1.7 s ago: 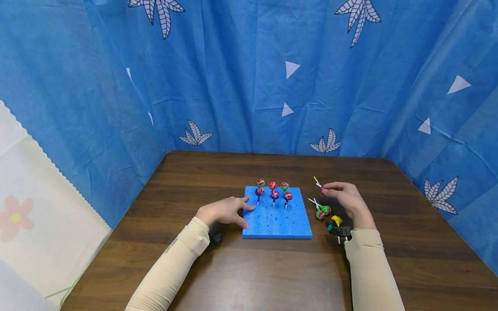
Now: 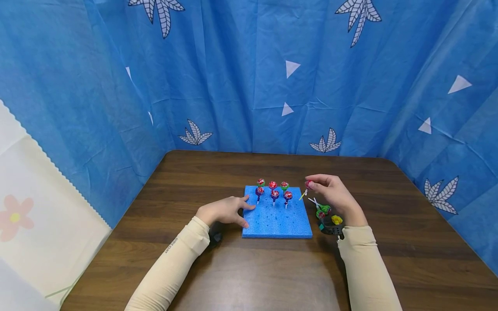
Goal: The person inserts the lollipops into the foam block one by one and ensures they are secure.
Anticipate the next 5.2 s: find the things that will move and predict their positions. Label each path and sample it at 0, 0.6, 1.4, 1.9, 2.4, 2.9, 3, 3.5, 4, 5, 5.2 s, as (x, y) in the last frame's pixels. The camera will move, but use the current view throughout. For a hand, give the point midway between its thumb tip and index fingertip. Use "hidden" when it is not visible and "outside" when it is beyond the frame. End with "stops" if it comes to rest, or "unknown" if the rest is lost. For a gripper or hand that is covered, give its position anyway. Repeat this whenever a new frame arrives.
pink lollipop with yellow stick: (308, 186) (301, 187) (298, 194) stops
bright green lollipop: (325, 209) (325, 209) (325, 209) (325, 209) (325, 209) (325, 209) (325, 209) (325, 209) (323, 208) (325, 202) (326, 199)
right hand: (308, 182) (300, 187) (298, 193) (299, 194) (300, 190) (316, 190) (319, 191) (323, 202) (325, 208) (326, 202) (327, 198)

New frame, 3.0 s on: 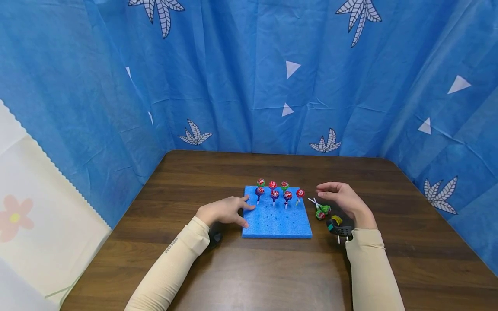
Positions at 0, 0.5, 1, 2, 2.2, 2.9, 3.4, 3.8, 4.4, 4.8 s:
bright green lollipop: (325, 208) (325, 208) (324, 209) (326, 202) (327, 199) (323, 184) (307, 185) (295, 185) (280, 187) (270, 192)
right hand: (319, 192) (323, 202) (325, 208) (327, 202) (328, 199) (323, 185) (307, 185) (296, 186) (279, 186) (270, 191)

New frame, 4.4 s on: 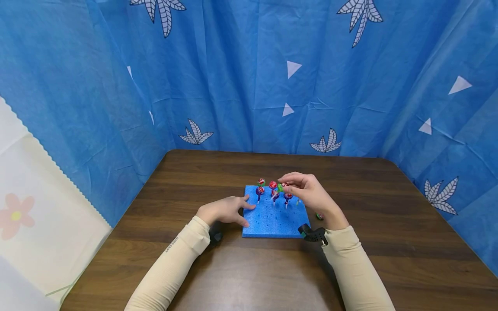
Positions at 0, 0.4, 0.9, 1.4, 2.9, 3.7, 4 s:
bright green lollipop: (281, 187) (271, 192) (262, 198) stops
right hand: (281, 186) (271, 191) (263, 197) (260, 200) (259, 204) (275, 187) (297, 176)

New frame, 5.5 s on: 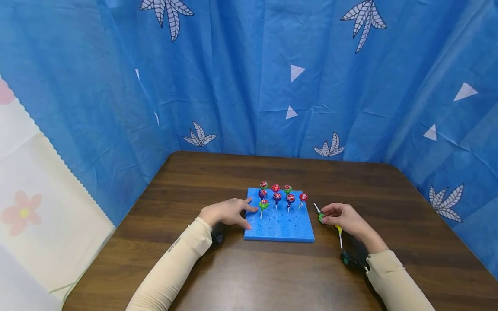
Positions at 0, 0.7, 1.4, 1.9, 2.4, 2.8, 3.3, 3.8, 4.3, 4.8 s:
green and red lollipop: (322, 218) (322, 217) (321, 216) (324, 211) (325, 205) (323, 196) (322, 189) (317, 185) (313, 183) (302, 184)
right hand: (322, 218) (324, 221) (323, 220) (326, 215) (326, 208) (324, 199) (322, 190) (316, 186) (314, 184) (302, 183)

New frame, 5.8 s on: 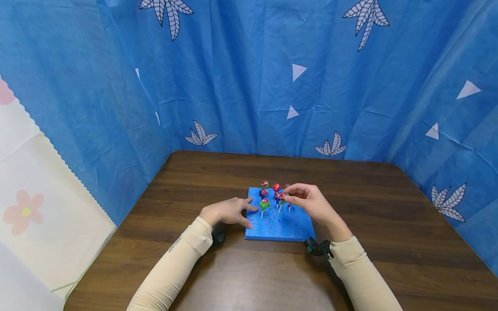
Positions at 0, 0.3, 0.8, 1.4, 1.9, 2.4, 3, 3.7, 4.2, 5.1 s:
right hand: (285, 197) (281, 200) (279, 202) (278, 202) (278, 204) (279, 204) (290, 197) (333, 189) (340, 208) (338, 224)

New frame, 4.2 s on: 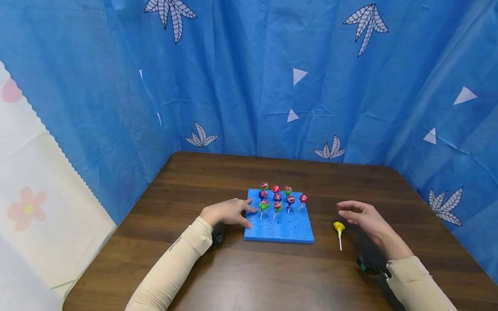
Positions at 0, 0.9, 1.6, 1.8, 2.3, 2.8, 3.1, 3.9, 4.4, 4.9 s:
yellow lollipop: (339, 227) (338, 227) (338, 226) (337, 226) (334, 221) (327, 211) (322, 208) (310, 200) (302, 203) (297, 205)
right hand: (339, 210) (337, 226) (337, 225) (337, 223) (333, 219) (327, 210) (323, 206) (311, 198) (301, 201) (296, 205)

